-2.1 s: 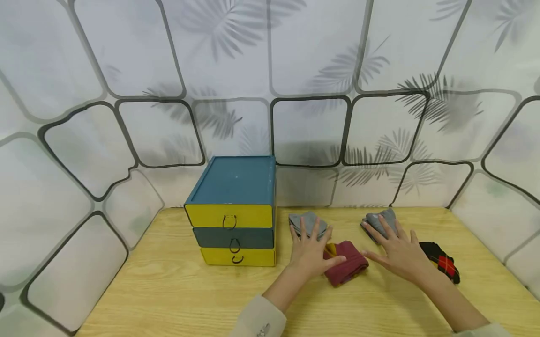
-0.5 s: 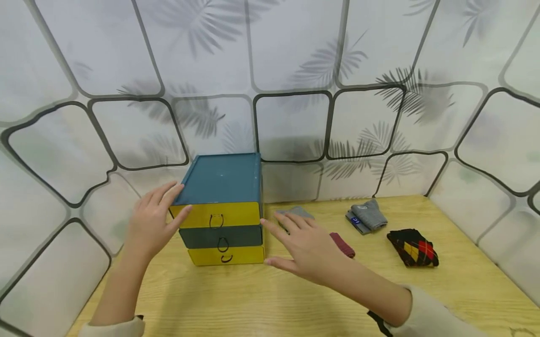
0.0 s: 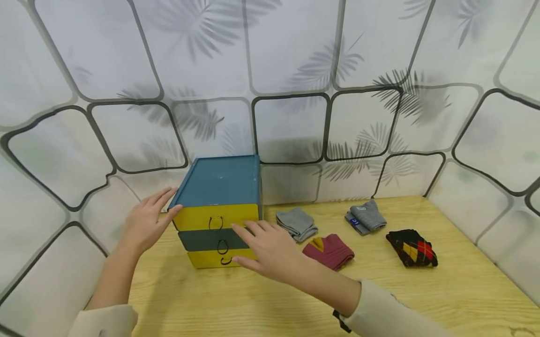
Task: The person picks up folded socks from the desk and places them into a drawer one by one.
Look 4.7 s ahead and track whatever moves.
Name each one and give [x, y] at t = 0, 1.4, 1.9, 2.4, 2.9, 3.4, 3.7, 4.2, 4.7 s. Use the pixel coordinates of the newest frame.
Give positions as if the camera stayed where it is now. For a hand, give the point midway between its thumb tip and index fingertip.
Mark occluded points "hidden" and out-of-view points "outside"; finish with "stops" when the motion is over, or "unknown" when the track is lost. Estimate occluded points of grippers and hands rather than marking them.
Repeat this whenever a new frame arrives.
yellow drawer with black loop handle: [215, 217] [215, 216] [215, 218] [212, 223] [212, 225] [212, 230] [210, 234] stops
left hand: [180, 197] [184, 194] [184, 193] [183, 190] [182, 189] [181, 189] [181, 188] [179, 194] [184, 187]
right hand: [232, 242] [219, 229] [217, 228] [216, 234] [216, 239] [216, 245] [215, 250] [215, 252] [215, 254]

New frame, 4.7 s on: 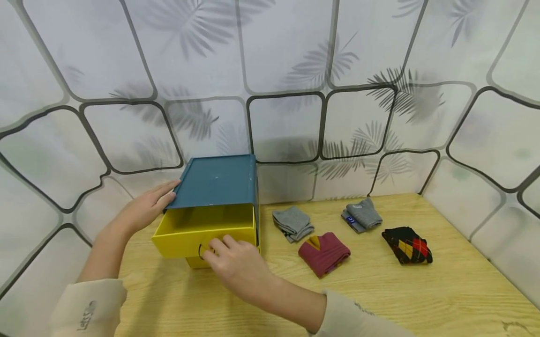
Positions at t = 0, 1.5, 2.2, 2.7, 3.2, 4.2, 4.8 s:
yellow drawer with black loop handle: [205, 238] [204, 252] [202, 262] [201, 264] stops
right hand: [210, 255] [203, 280] [198, 295] [195, 296] [204, 290] [309, 234] [313, 245]

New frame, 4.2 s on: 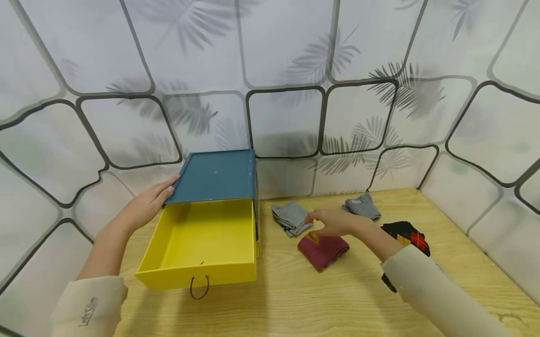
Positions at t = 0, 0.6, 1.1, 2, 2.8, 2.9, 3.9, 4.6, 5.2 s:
folded maroon socks with yellow patch: [323, 250] [323, 249] [329, 250] [329, 252] [331, 255] [331, 254] [330, 258] [325, 241] [319, 229]
right hand: [309, 230] [313, 240] [326, 237] [322, 235] [328, 240] [327, 237] [326, 241] [326, 222] [322, 208]

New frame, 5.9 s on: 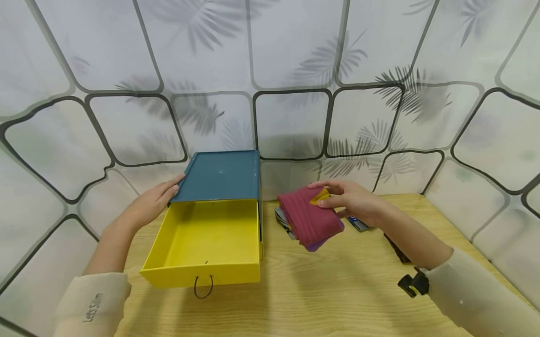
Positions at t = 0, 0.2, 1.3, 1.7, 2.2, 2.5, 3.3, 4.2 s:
folded maroon socks with yellow patch: [310, 217] [303, 215] [238, 215] [214, 223] [198, 233] [195, 239] [199, 242] [201, 240]
right hand: [312, 194] [305, 191] [246, 191] [224, 197] [207, 213] [204, 223] [208, 228] [270, 186]

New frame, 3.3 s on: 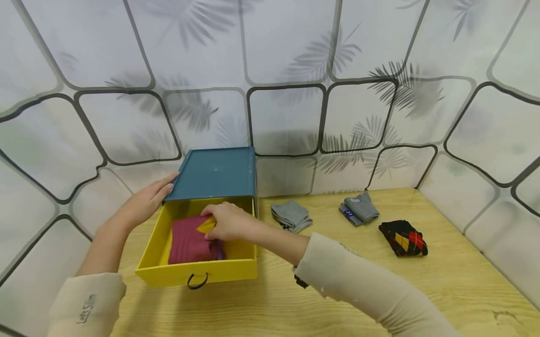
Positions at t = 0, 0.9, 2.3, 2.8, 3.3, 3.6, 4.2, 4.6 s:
right hand: [204, 226] [265, 183] [297, 211] [300, 215] unknown

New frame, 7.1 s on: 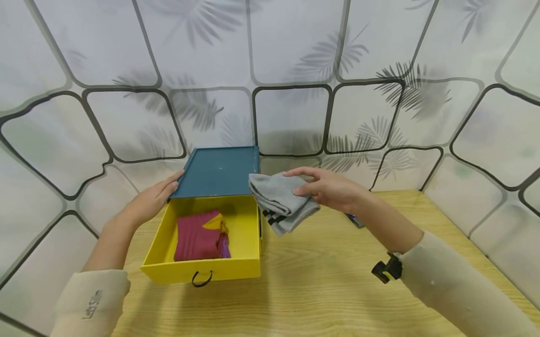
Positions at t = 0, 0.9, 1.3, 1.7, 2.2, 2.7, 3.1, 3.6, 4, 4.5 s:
folded light gray socks with black stripes: [283, 201] [222, 225] [218, 229] [217, 230] [219, 231] [221, 221] [221, 221] [215, 235] [214, 236] [232, 246]
right hand: [289, 183] [228, 205] [222, 216] [222, 220] [225, 220] [206, 248] [196, 288] [196, 237] [198, 240] [202, 235]

